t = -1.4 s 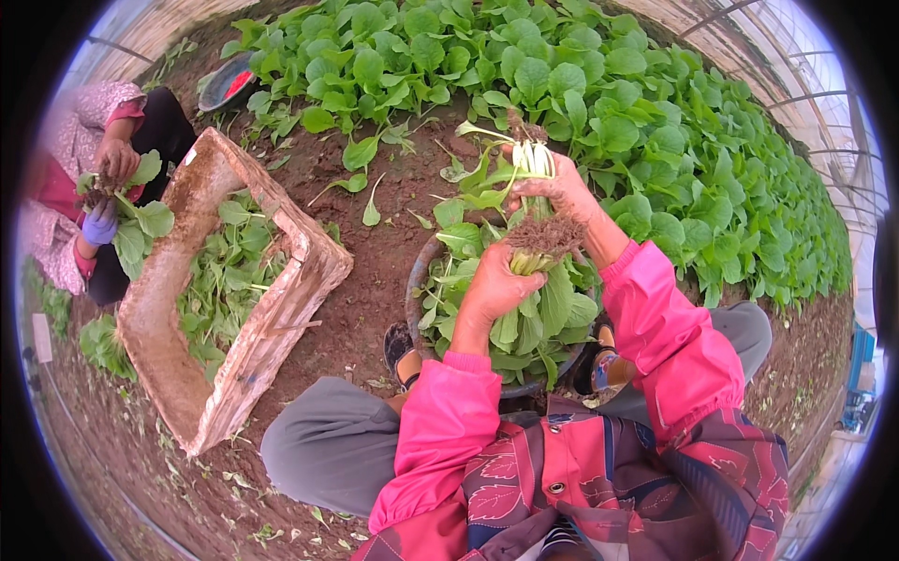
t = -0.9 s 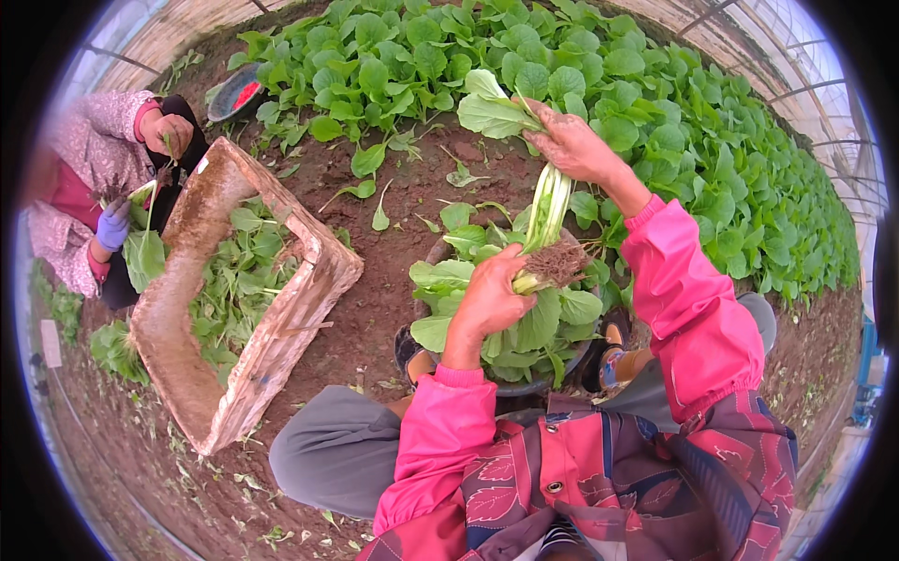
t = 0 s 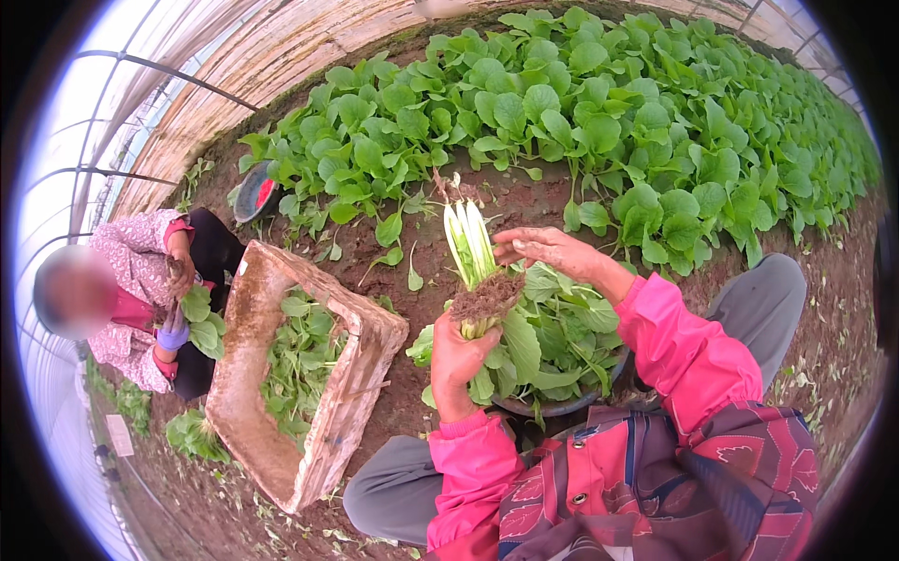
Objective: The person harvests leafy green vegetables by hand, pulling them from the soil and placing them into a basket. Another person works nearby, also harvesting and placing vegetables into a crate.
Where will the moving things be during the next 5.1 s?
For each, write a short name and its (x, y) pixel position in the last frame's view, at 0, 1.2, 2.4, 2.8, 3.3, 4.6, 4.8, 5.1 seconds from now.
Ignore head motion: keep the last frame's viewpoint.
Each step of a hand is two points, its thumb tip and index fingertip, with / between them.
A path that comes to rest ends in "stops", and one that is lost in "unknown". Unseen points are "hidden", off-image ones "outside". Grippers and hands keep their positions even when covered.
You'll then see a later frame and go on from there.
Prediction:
bunch of leafy greens with roots: (492, 334) (495, 309) (529, 317) (531, 315) (493, 303) (491, 291) (510, 301) (519, 314)
leafy green plant with pale stalks: (471, 250) (481, 272) hidden hidden hidden hidden hidden hidden
slender leafy green plant: hidden hidden hidden hidden hidden (585, 207) (523, 245) (524, 255)
left hand: (500, 328)/(495, 297) (483, 281)/(468, 267) (515, 284)/(513, 269) (521, 284)/(514, 271) (469, 277)/(466, 265) (475, 265)/(468, 251) (494, 271)/(489, 254) (510, 286)/(504, 267)
right hand: (517, 252)/(503, 243) (493, 277)/(483, 258) (511, 233)/(504, 223) (510, 249)/(501, 240) (537, 217)/(535, 215) (515, 212)/(514, 208) (477, 212)/(485, 203) (467, 222)/(472, 219)

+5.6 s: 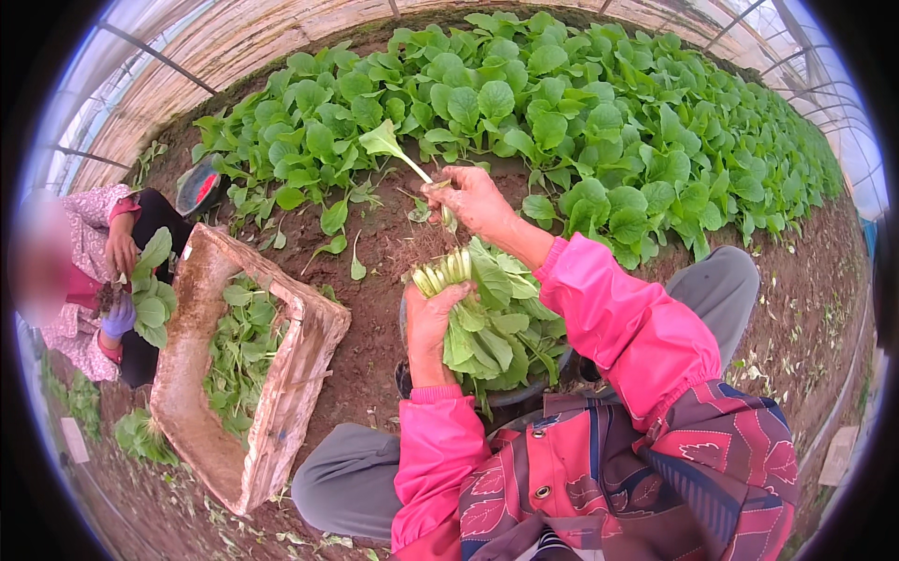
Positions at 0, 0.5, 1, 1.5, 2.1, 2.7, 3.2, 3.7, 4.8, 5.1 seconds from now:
bunch of leafy greens with roots: (466, 311) (463, 317) (464, 310) (458, 292) (439, 294) (415, 276) (414, 267) (418, 263) (499, 288) (494, 297)
slender leafy green plant: (464, 236) (455, 234) (455, 224) (486, 257) (471, 282) hidden hidden hidden hidden hidden
leafy green plants with pale stalks: hidden hidden hidden hidden (466, 119) (481, 121) (523, 131) (554, 175) (461, 177) (455, 183)
left hand: (465, 286)/(462, 268) (465, 292)/(463, 274) (456, 281)/(452, 261) (443, 264)/(425, 248) (413, 265)/(398, 254) (378, 268)/(365, 258) (378, 264)/(368, 257) (387, 256)/(375, 246) (491, 258)/(486, 240) (481, 268)/(475, 248)
right hand: (424, 190)/(425, 193) (458, 118)/(456, 122) (433, 194)/(422, 192) (444, 250)/(446, 238) (451, 230)/(443, 209) (475, 178)/(476, 176) (498, 159)/(499, 159) (517, 195)/(518, 194) (449, 188)/(446, 178) (438, 191)/(432, 175)

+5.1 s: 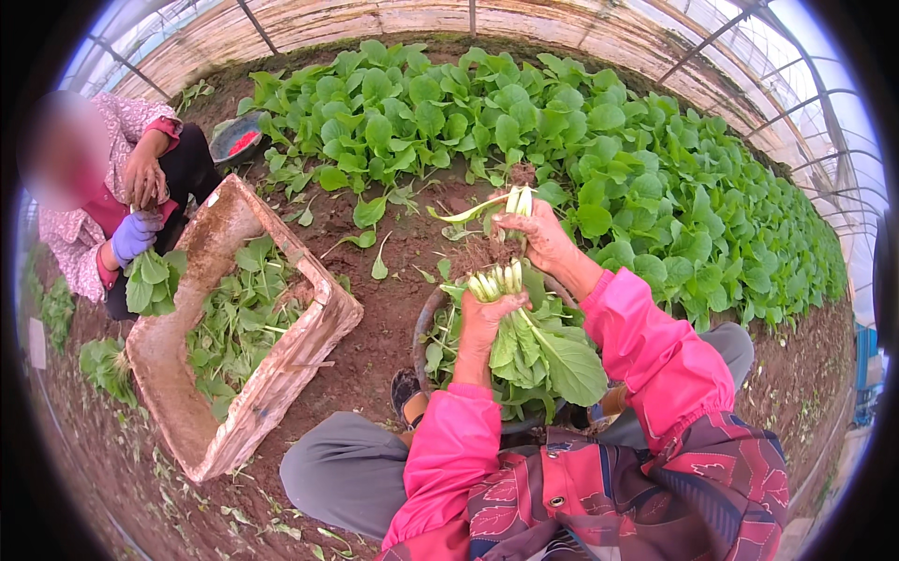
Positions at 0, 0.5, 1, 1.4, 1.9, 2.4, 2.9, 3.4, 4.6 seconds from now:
bunch of leafy greens with roots: (523, 328) (515, 328) (476, 323) (489, 325) (474, 303) (469, 305) (465, 306) (461, 308) (485, 319)
leafy green plants with pale stalks: (518, 213) (533, 232) (465, 220) (478, 206) (472, 265) (482, 250) (461, 265) (460, 268) (488, 280)
left hand: (518, 299)/(516, 278) (520, 302)/(516, 283) (468, 294)/(461, 273) (484, 295)/(478, 273) (465, 269)/(451, 257) (463, 270)/(449, 256) (454, 274)/(444, 259) (452, 270)/(439, 259) (473, 286)/(462, 264)
right hand: (500, 216)/(495, 199) (526, 181)/(514, 161) (531, 286)/(530, 262) (468, 195)/(458, 179) (475, 273)/(472, 242) (482, 256)/(483, 232) (465, 274)/(460, 244) (465, 284)/(460, 245) (484, 276)/(477, 253)

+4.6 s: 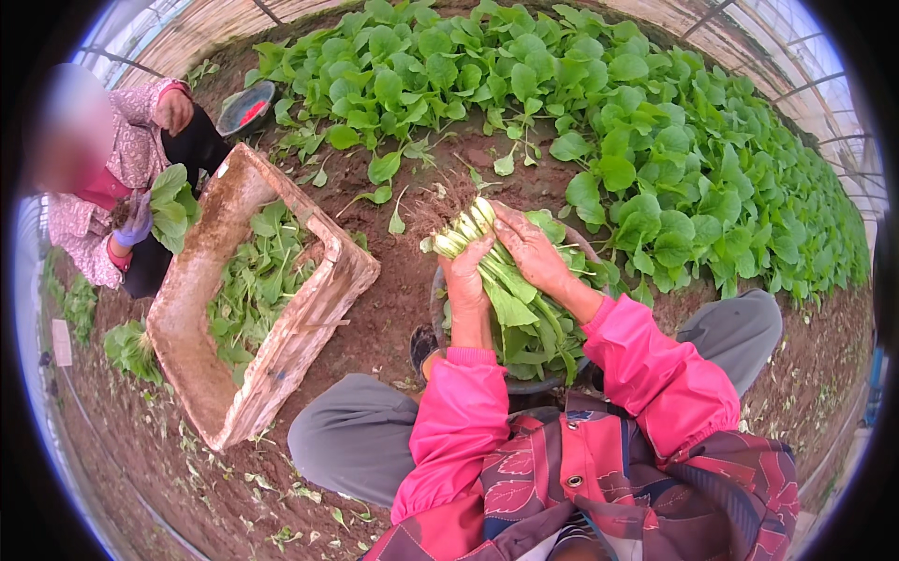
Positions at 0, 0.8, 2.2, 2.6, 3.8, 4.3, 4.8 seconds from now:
bunch of leafy greens with roots: (500, 273) (522, 279) (533, 283) (438, 269) (488, 248) (495, 255) (454, 276)
small leafy green plants: hidden hidden hidden hidden (640, 260) (667, 258) (554, 232)
left hand: (487, 238)/(474, 215) (515, 251)/(519, 228) (521, 254)/(523, 229) (398, 246)/(382, 209) (459, 223)/(443, 194) (457, 226)/(451, 200) (423, 246)/(419, 218)
right hand: (498, 228)/(491, 204) (530, 188)/(529, 173) (505, 180)/(510, 178) (540, 245)/(545, 235) (600, 262)/(601, 261) (631, 252)/(632, 248) (546, 229)/(546, 223)

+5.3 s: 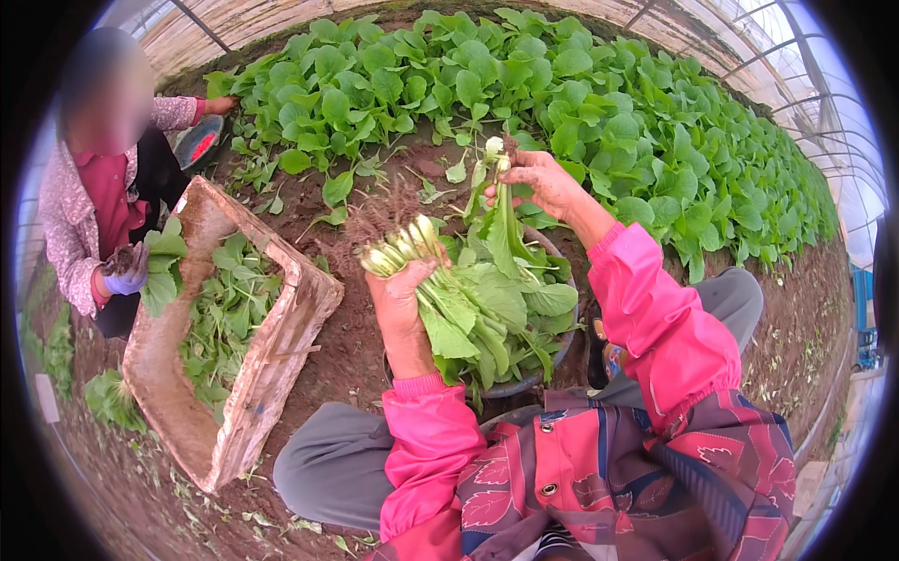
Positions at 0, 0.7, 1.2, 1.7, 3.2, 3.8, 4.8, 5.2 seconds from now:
bunch of leafy greens with roots: (442, 292) (474, 294) (468, 297) (384, 303) (420, 251) (419, 254) (387, 273) (411, 284)
small leafy green plants: (500, 203) (483, 191) (485, 195) (485, 244) hidden hidden hidden hidden
leafy green plant with white stalk: hidden hidden hidden hidden (599, 152) (592, 166) (542, 189) (534, 221)
left hand: (431, 261)/(424, 234) (467, 267)/(471, 239) (462, 271)/(465, 242) (362, 280)/(337, 237) (396, 235)/(371, 213) (398, 236)/(373, 218) (358, 252)/(334, 222) (394, 259)/(380, 233)
right hand: (504, 175)/(496, 168) (487, 176)/(482, 161) (490, 180)/(484, 162) (497, 256)/(483, 230) (572, 177)/(572, 171) (557, 182)/(558, 181) (499, 204)/(501, 204) (501, 201)/(502, 197)

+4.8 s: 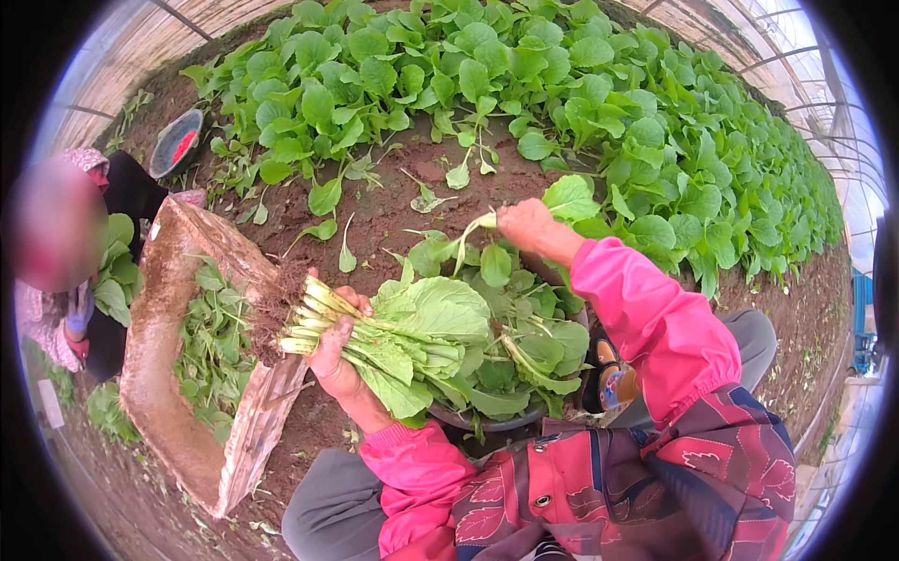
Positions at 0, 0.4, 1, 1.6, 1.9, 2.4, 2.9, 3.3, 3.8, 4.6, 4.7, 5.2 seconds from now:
bunch of leafy greens with roots: (382, 337) (410, 348) (456, 357) (430, 365) (438, 368) (489, 368) (466, 353) (434, 372) (447, 353) (452, 350) (425, 349) (389, 350)
leafy green plant with white stalk: (559, 208) (548, 243) (552, 246) (560, 277) (572, 279) (502, 249) (505, 262) (427, 268) (506, 278) (489, 333) (478, 332) hidden
left hand: (347, 319)/(316, 270) (390, 323)/(371, 288) (446, 326)/(442, 291) (406, 334)/(403, 301) (422, 341)/(417, 303) (491, 348)/(495, 305) (469, 344)/(471, 310) (431, 349)/(428, 315) (421, 319)/(421, 289) (403, 295)/(393, 281) (372, 304)/(381, 293) (322, 337)/(309, 292)
right hand: (509, 220)/(511, 219) (512, 219)/(512, 212) (515, 206)/(506, 203) (525, 262)/(533, 252) (534, 247)/(532, 240) (476, 219)/(459, 209) (571, 119)/(545, 118) (502, 264)/(496, 241) (459, 271)/(446, 238) (440, 347)/(417, 316) (431, 366)/(410, 334) (570, 211)/(567, 211)

